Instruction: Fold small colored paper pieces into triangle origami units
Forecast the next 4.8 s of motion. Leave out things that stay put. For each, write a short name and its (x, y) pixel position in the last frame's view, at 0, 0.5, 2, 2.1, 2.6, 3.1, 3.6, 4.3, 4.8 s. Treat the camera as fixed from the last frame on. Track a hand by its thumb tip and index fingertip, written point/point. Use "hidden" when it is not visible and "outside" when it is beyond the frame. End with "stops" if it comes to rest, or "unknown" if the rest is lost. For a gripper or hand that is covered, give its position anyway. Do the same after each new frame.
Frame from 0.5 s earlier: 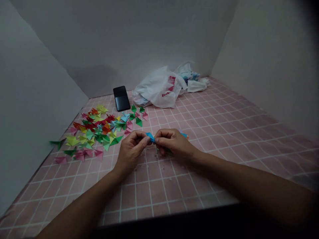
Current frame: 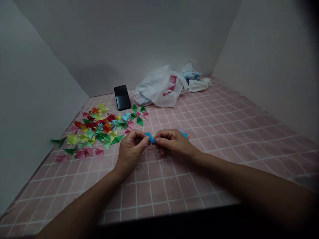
left hand: (150, 137)/(146, 139) (150, 137)/(146, 139) (149, 135)/(145, 130) (148, 135)/(145, 130) (151, 137)/(146, 134) (152, 140)/(146, 132) (152, 139)/(148, 135) (157, 143)/(156, 144) (157, 145)/(155, 147)

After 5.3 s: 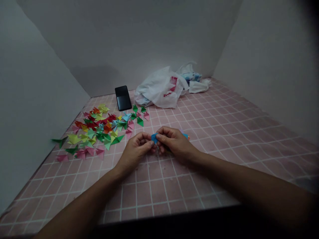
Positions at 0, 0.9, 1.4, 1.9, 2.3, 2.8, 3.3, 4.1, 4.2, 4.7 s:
left hand: (156, 143)/(153, 140) (154, 138)/(152, 136) (152, 139)/(153, 138) (152, 140)/(153, 140) (153, 141)/(153, 140) (154, 140)/(151, 135) (155, 140)/(153, 141) (152, 139)/(151, 139) (151, 139)/(151, 140) (151, 138)/(148, 136)

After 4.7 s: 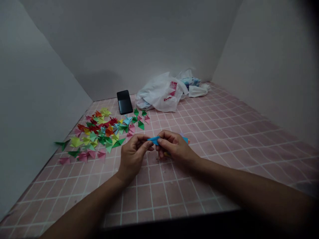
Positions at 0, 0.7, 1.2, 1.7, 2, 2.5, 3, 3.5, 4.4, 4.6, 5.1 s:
small blue folded origami paper: (155, 141) (155, 145) (155, 144) (155, 144) (155, 145) (155, 145) stops
left hand: (151, 141)/(149, 139) (153, 142)/(150, 144) (154, 142)/(153, 144) (154, 140)/(153, 145) (155, 141)/(152, 145) (153, 141)/(152, 146) (154, 141)/(152, 147) (155, 143)/(151, 143) stops
right hand: (156, 141)/(159, 144) (155, 139)/(158, 149) (155, 140)/(159, 149) (155, 140)/(159, 148) (155, 141)/(158, 148) (154, 141)/(159, 149) (153, 144)/(159, 151) (154, 143)/(156, 147) stops

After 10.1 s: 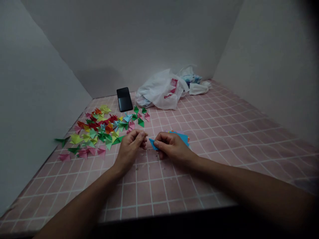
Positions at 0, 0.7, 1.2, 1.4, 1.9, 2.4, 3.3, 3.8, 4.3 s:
small blue folded origami paper: (154, 144) (156, 140) (153, 139) (151, 138) (151, 139) (152, 141) (154, 137) stops
left hand: (147, 133)/(148, 137) (155, 140)/(157, 136) (154, 141)/(151, 136) (151, 141)/(147, 134) (150, 142)/(149, 135) (152, 144)/(154, 139) (154, 143)/(152, 141) (151, 142)/(151, 141) (151, 142)/(151, 142)
right hand: (153, 143)/(158, 148) (154, 137)/(158, 143) (154, 138)/(156, 137) (153, 139)/(156, 136) (150, 146)/(154, 139) (154, 140)/(157, 141) (154, 138)/(158, 139) (152, 143)/(156, 143) (152, 141)/(155, 141)

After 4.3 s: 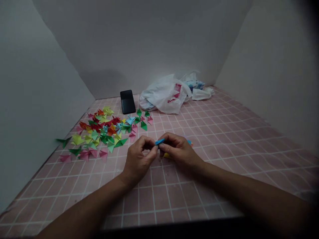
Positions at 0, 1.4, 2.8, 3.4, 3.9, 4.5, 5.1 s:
small blue folded origami paper: (159, 142) (155, 147) (161, 154) stops
left hand: (155, 147)/(155, 146) (154, 147)/(157, 147) (158, 153)/(160, 155) (157, 152)/(159, 155) (159, 153)/(158, 154) stops
right hand: (157, 146)/(160, 146) (162, 147)/(161, 149) (163, 151)/(165, 154) (164, 152)/(166, 154) (164, 151)/(166, 153) (164, 153)/(169, 155) (165, 150)/(167, 150)

